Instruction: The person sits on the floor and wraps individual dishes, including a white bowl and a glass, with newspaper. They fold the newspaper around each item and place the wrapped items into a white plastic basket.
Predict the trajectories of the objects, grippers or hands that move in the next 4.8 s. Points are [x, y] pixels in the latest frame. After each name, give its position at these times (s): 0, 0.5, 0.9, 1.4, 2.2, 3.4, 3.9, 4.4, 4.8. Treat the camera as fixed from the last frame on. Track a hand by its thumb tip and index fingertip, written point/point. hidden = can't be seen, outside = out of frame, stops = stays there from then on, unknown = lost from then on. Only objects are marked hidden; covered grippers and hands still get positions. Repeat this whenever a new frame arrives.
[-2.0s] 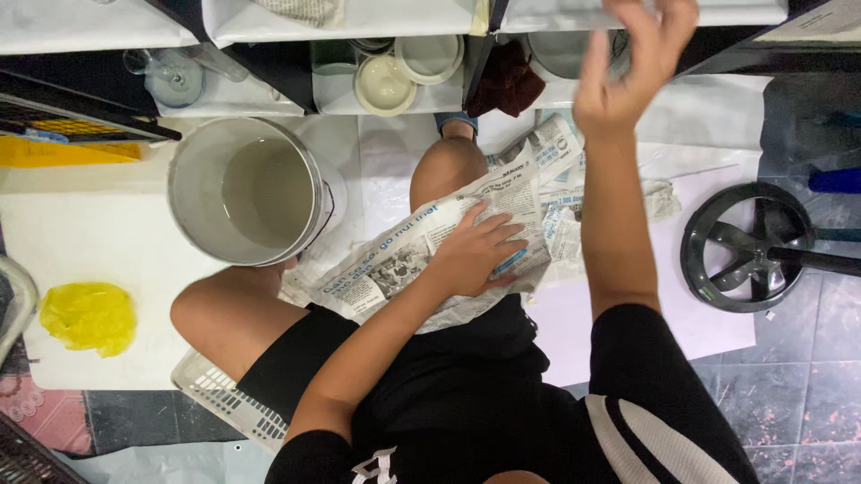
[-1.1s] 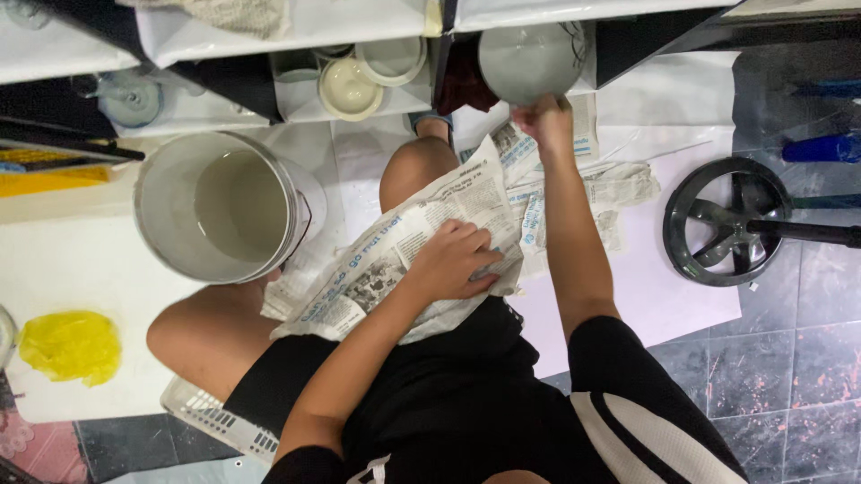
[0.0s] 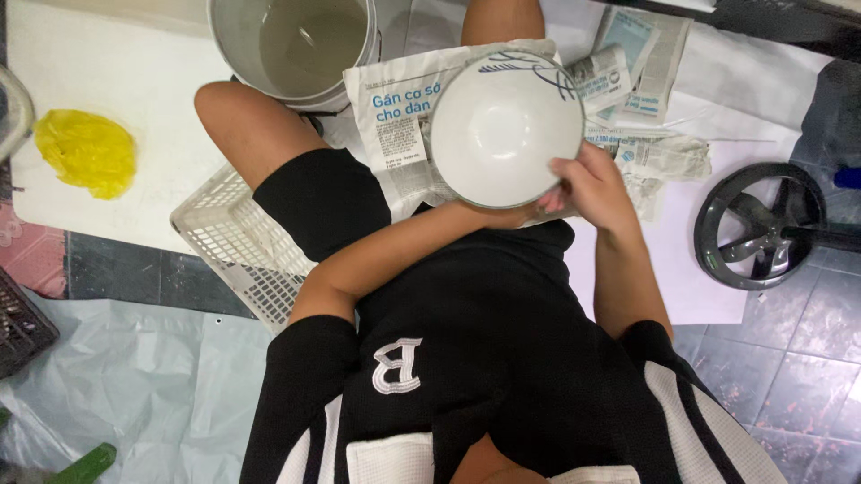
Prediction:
white bowl with blue pattern: [506, 129] [500, 143] [503, 141] [512, 145] [514, 159] [501, 208] [521, 191] [503, 215] [507, 211]
newspaper sheet with blue headline: [414, 128] [417, 134] [429, 164] [476, 117] [524, 108] [500, 156] [526, 152] [524, 148] [533, 164]
left hand: [542, 203]/[554, 196] [434, 202]/[444, 188] [416, 134]/[414, 129] [454, 129]/[470, 114] [469, 129]/[466, 113] [507, 118]/[513, 99] [499, 123]/[512, 101] [528, 150]/[512, 101] [523, 157]/[525, 94]
right hand: [555, 161]/[543, 161] [549, 165]/[538, 165] [558, 157]/[546, 160] [561, 162]/[552, 154] [628, 80]/[622, 75] [522, 199]/[524, 173] [602, 190]/[618, 177] [519, 216]/[531, 158] [549, 171]/[537, 159]

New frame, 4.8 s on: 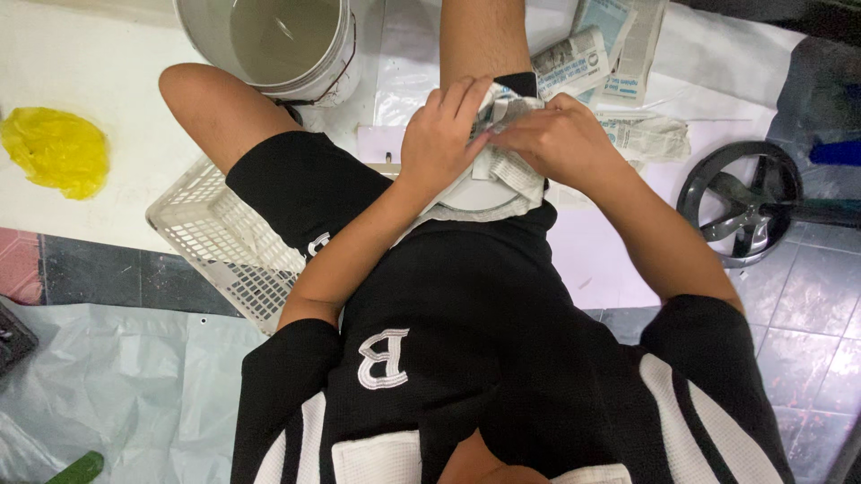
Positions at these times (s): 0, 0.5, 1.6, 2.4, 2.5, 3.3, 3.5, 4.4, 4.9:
white bowl with blue pattern: [474, 191] [465, 193] [457, 183] [472, 175] [474, 174] hidden hidden hidden hidden
newspaper sheet with blue headline: [495, 145] [482, 159] [451, 146] [455, 132] [455, 131] [447, 136] [449, 133] [455, 117] [463, 146]
left hand: [486, 139]/[483, 78] [465, 118]/[471, 73] [414, 198]/[410, 205] [460, 207]/[459, 177] [455, 186]/[462, 173] [461, 187]/[478, 177] [449, 204]/[476, 179] [434, 179]/[471, 161] [442, 188]/[446, 181]
right hand: [511, 151]/[499, 141] [485, 123]/[462, 50] [475, 94]/[478, 80] [475, 82]/[481, 70] [477, 81]/[485, 69] [492, 113]/[456, 78] [493, 104]/[458, 73] [505, 168]/[483, 129] [493, 158]/[487, 123]

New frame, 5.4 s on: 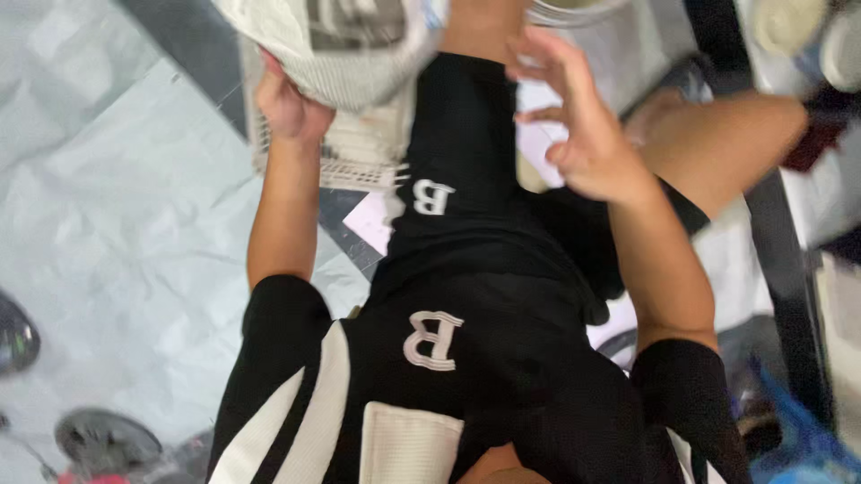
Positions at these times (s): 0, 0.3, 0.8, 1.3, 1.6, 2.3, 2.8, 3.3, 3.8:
newspaper sheet with blue headline: [336, 40] [285, 79] [357, 120] [365, 127] [370, 124] [358, 120] [348, 115] [353, 125] [343, 118]
left hand: [264, 45]/[292, 1] [262, 84]/[273, 69] [344, 106]/[361, 104] [345, 117]/[352, 127] [341, 108]/[345, 137] unknown
right hand: [561, 158]/[541, 38] [427, 221]/[386, 145] [400, 207]/[380, 194] [398, 208]/[379, 196] [397, 210]/[377, 197] [427, 169]/[401, 183] [426, 164]/[400, 185] [408, 182]/[387, 190] [394, 196]/[372, 193]

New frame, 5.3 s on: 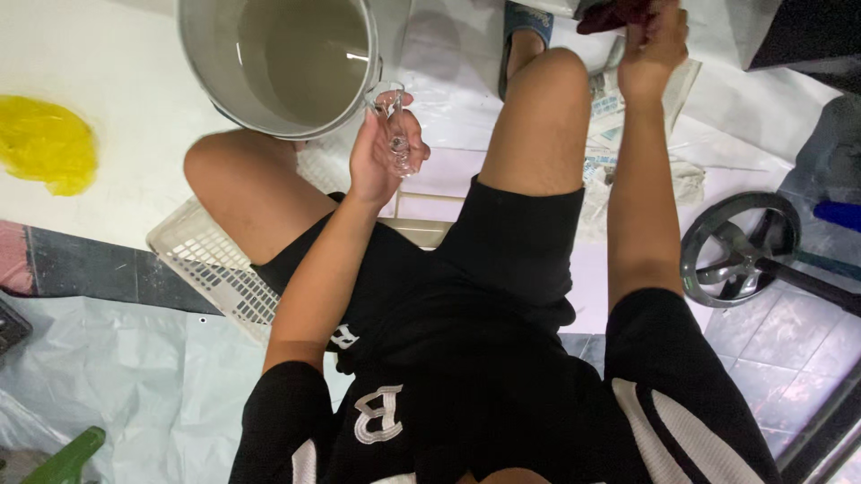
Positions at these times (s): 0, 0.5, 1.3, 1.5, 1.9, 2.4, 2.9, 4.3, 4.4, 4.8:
small clear stemmed glass: [394, 128] [414, 128] [398, 113] [396, 117] [389, 99] [406, 133] [370, 91] [395, 103] stops
maroon cloth: [613, 15] [653, 133] [431, 128] [425, 129] [420, 134] [436, 152] [407, 124] [431, 132] [427, 121] [424, 104]
left hand: [367, 110]/[408, 100] [392, 109]/[428, 106] [409, 141]/[408, 115] [406, 137]/[406, 110] [398, 107]/[399, 106] [419, 144]/[415, 116] [382, 88]/[372, 86] [397, 102]/[393, 103] [391, 92]/[393, 93] [382, 90]/[386, 91]
right hand: [631, 18]/outside [667, 145]/[683, 95] [438, 116]/[441, 78] [433, 115]/[430, 71] [428, 140]/[417, 73] [438, 133]/[412, 101] [406, 122]/[393, 93] [422, 134]/[413, 110] [417, 124]/[421, 94] [413, 107]/[414, 79]

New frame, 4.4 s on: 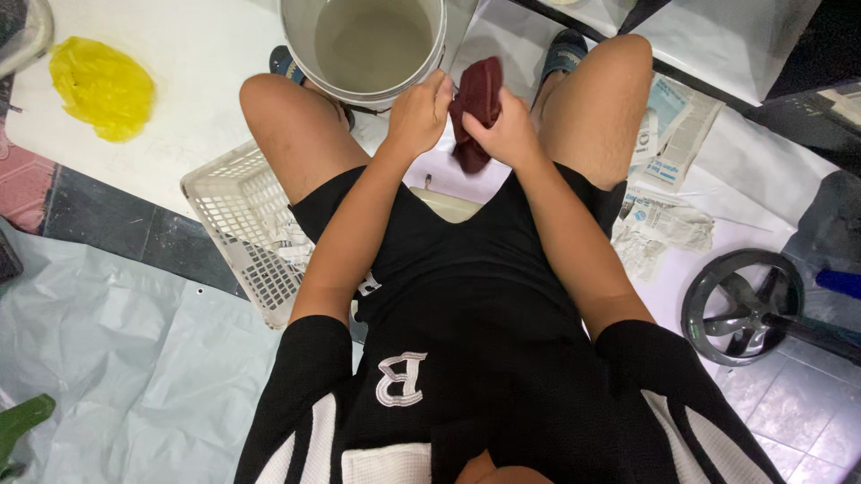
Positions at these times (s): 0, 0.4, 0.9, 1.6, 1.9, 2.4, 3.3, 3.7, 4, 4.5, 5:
small clear stemmed glass: [451, 94] [446, 93] [444, 89] [458, 124] [458, 119] [458, 110] [432, 65] [468, 101] [464, 92] [446, 90] [466, 96]
maroon cloth: [476, 110] [480, 89] [517, 67] [488, 86] [431, 119] [463, 165] [478, 100] [532, 62] [478, 109] [468, 100] [496, 84]
left hand: [450, 79]/[449, 86] [444, 74]/[444, 83] [430, 68]/[422, 74] [450, 99]/[438, 101] [464, 117]/[455, 98] [456, 127]/[451, 106] [387, 31]/[417, 54] [462, 83]/[447, 80] [479, 100]/[466, 86] [461, 77]/[446, 102] [446, 67]/[448, 116]
right hand: [465, 117]/[472, 92] [466, 96]/[471, 73] [533, 58]/[536, 37] [512, 81]/[487, 50] [460, 154]/[449, 109] [466, 146]/[446, 135] [511, 81]/[496, 69] [570, 55]/[556, 30] [478, 124]/[475, 79] [464, 120]/[463, 82] [516, 108]/[512, 59]

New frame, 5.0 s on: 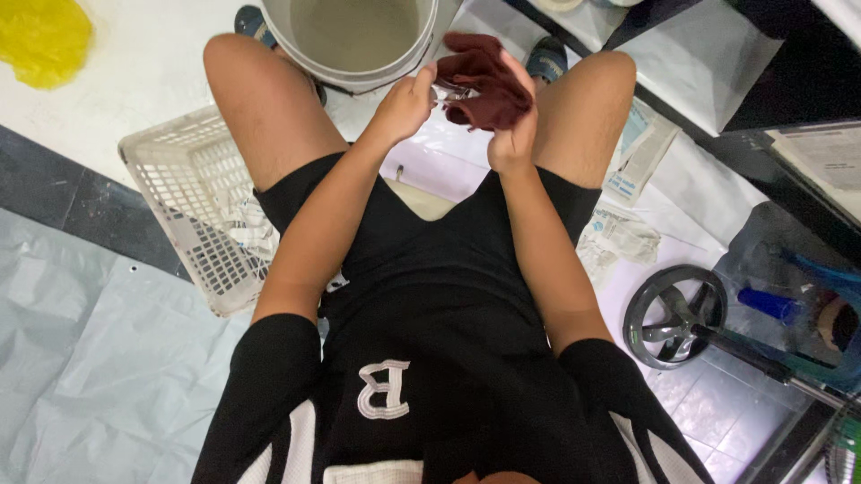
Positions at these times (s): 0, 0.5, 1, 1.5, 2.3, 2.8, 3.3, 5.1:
small clear stemmed glass: [452, 91] [451, 98] [464, 105] [456, 125] [433, 148] [431, 123] [467, 136] [422, 131]
maroon cloth: [484, 83] [473, 98] [483, 128] [464, 137] [640, 169] [685, 96] [728, 35] [728, 35]
left hand: [434, 58]/[430, 109] [442, 70]/[439, 108] [462, 114]/[453, 85] [448, 108]/[443, 103] [408, 118]/[423, 134] [404, 81]/[442, 99] [462, 105]/[483, 119] [451, 144]/[441, 126]
right hand: [503, 111]/[504, 60] [487, 118]/[483, 81] [507, 77]/[488, 80] [487, 96]/[462, 98] [714, 167]/[697, 136] [670, 88]/[710, 94] outside unknown

